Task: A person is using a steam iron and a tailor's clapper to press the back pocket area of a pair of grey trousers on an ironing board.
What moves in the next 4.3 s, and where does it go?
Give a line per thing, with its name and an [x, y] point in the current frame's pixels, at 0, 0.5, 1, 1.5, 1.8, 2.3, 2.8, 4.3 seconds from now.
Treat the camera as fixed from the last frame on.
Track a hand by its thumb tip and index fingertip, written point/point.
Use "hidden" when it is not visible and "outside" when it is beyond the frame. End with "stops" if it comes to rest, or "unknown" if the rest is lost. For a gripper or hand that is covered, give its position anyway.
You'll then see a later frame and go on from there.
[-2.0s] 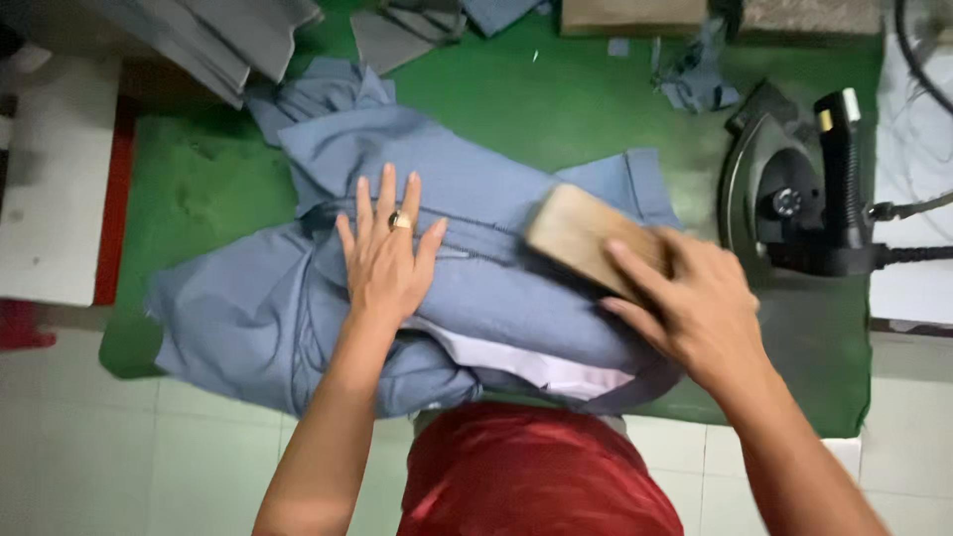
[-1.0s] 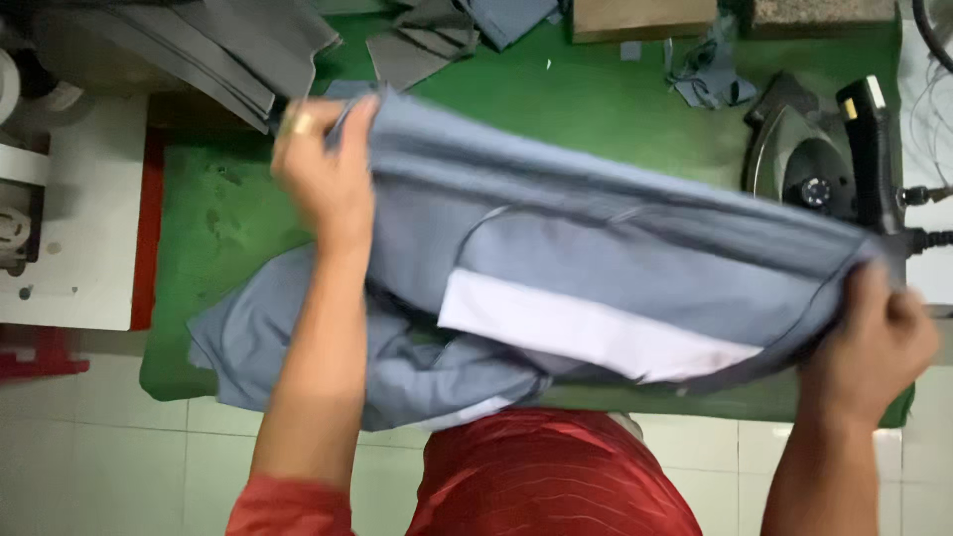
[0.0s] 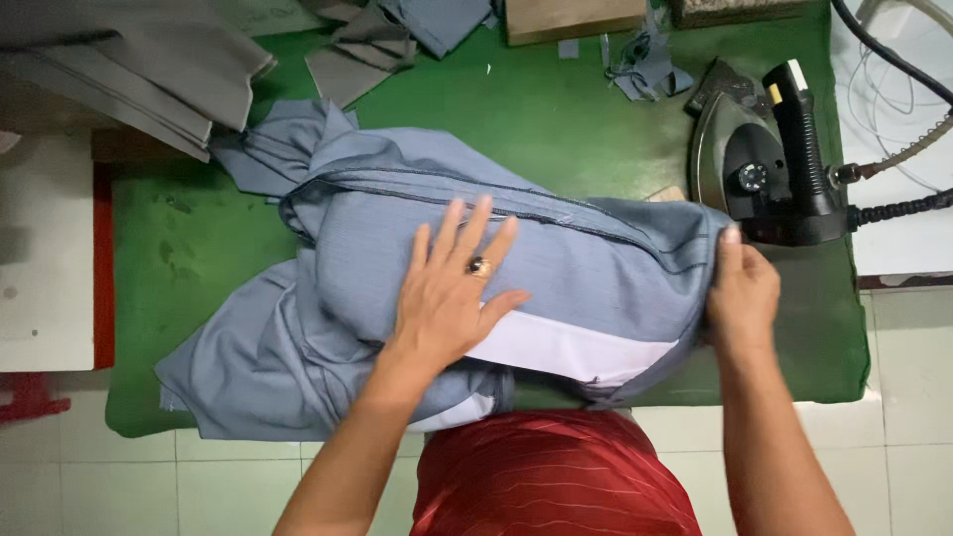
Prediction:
grey-blue trousers: [447, 275] [445, 275] [451, 285] [449, 290] [437, 291] [414, 282] stops
steam iron with black handle: [765, 167] [765, 167] [765, 167] [765, 167] [765, 167] [765, 167] [782, 151] [570, 334]
beige padded pressing board: hidden hidden hidden [756, 318] [720, 301] stops
left hand: [511, 295]/[494, 226] [364, 260]/[344, 213] [380, 305]/[359, 270] [310, 302]/[297, 308] [300, 300]/[243, 280] [386, 308]/[346, 254] [429, 334]/[399, 279] [423, 318]/[395, 250]
right hand: [729, 238]/[719, 281] [676, 208]/[681, 238] [741, 245]/[753, 245] [627, 329]/[676, 262] [579, 317]/[636, 242] [756, 176]/[808, 117] [761, 125]/[783, 105] [530, 354]/[597, 326]

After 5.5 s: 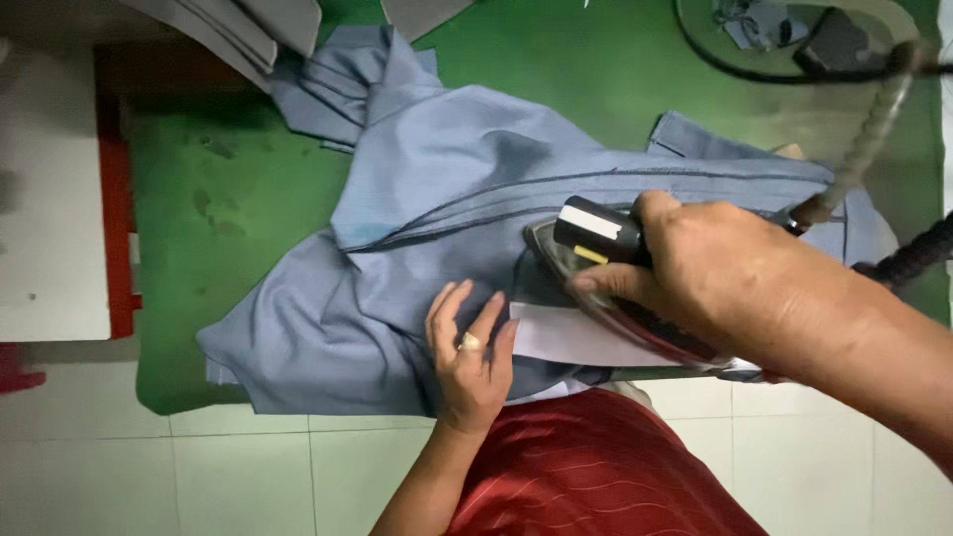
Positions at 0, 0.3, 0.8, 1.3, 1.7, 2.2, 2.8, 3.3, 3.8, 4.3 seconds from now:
wooden tailor's clapper: [789, 153] [789, 153] [789, 153] [789, 153] [789, 153] [819, 221] [768, 82] [574, 246] [520, 269] [522, 289]
steam iron with black handle: [648, 290] [608, 303] [566, 292] [723, 295] [777, 303] [834, 312] [846, 295] [877, 293] [890, 246] [794, 217]
left hand: [506, 331]/[497, 305] [467, 343]/[455, 322] [458, 323]/[447, 305] [497, 316]/[489, 298] [504, 200]/[498, 175] [808, 166]/[794, 165] [716, 122]/[739, 79] [546, 299]/[597, 242] [502, 327]/[513, 260] [502, 347]/[510, 287]
right hand: [574, 291]/[663, 262] [514, 304]/[591, 280] [471, 295]/[519, 272] [653, 292]/[733, 281] [703, 327]/[783, 299] [746, 373]/[830, 358] [773, 371]/[849, 346] [800, 329]/[871, 304] [796, 262]/[879, 242] [657, 210]/[731, 193]

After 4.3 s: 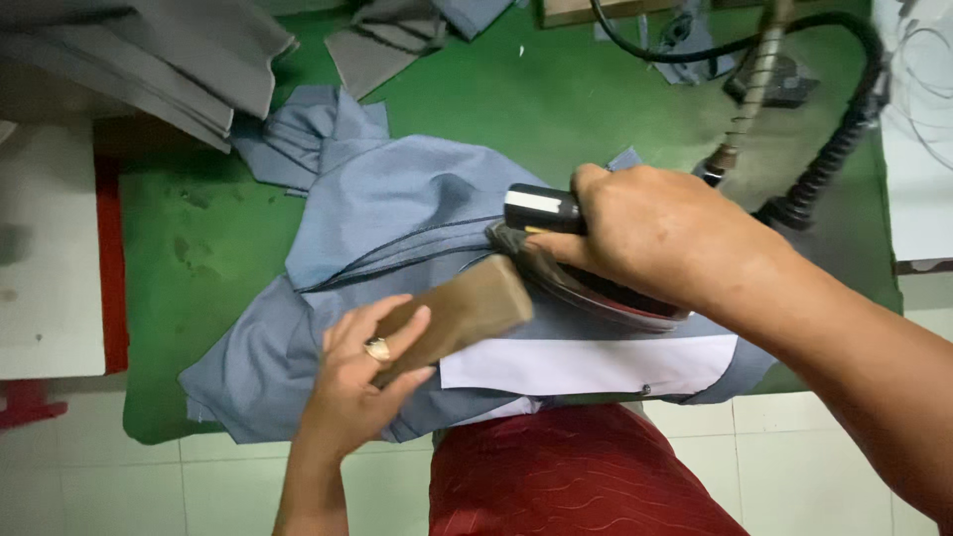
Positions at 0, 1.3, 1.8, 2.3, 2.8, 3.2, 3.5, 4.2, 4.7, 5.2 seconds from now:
wooden tailor's clapper: [439, 320] [533, 239] [635, 229] [506, 282] [428, 305] [335, 359] [335, 338] [407, 318] stops
steam iron with black handle: [603, 261] [791, 316] [865, 383] [864, 366] [683, 333] [561, 356] [506, 337] [592, 317] [628, 329] [638, 329]
left hand: [426, 374]/[426, 320] [543, 290]/[576, 230] [641, 286]/[691, 233] [501, 328]/[513, 269] [426, 346]/[417, 291] [343, 363]/[307, 323] [342, 360]/[303, 319] [439, 357]/[427, 304] [428, 357]/[412, 305] [426, 358]/[410, 304]
right hand: [530, 249]/[605, 229] [744, 281]/[814, 288] [831, 356]/[894, 380] [829, 359]/[913, 378] [614, 344]/[681, 323] [455, 394]/[523, 362] [407, 375]/[454, 344] [536, 307]/[614, 302] [572, 303]/[658, 308] [595, 303]/[683, 320]

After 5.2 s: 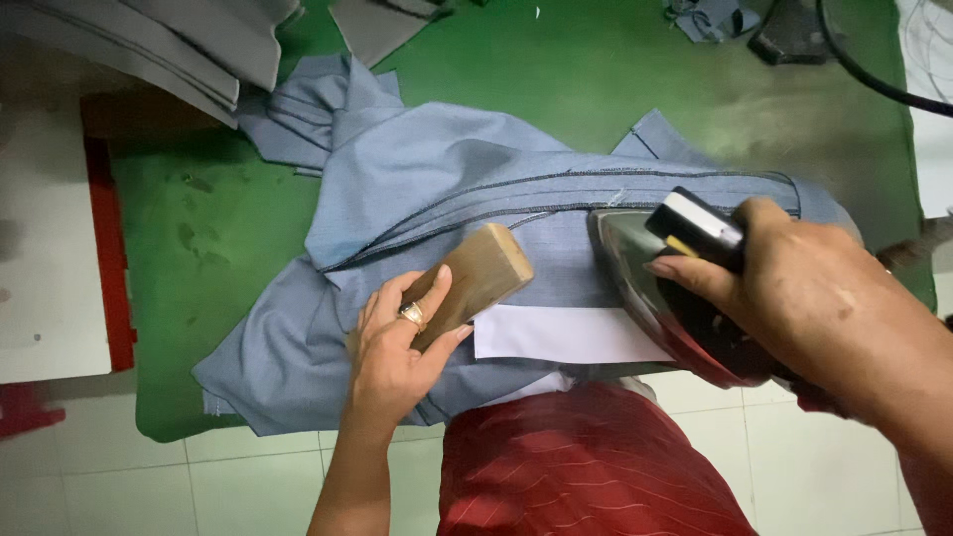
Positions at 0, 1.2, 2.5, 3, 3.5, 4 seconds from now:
wooden tailor's clapper: [450, 295] [561, 254] [453, 275] [614, 182] [616, 209] [692, 243]
steam iron with black handle: [707, 290] [876, 343] [697, 227] [835, 259] [916, 301] outside
left hand: [466, 336]/[449, 279] [580, 305]/[602, 247] [450, 324]/[435, 264] [588, 246]/[597, 161] [628, 263]/[663, 208] [705, 301]/[758, 250]
right hand: [661, 265]/[755, 278] [850, 345]/[940, 353] [627, 208]/[655, 196] [803, 228]/[846, 216] [899, 256]/[931, 263] outside

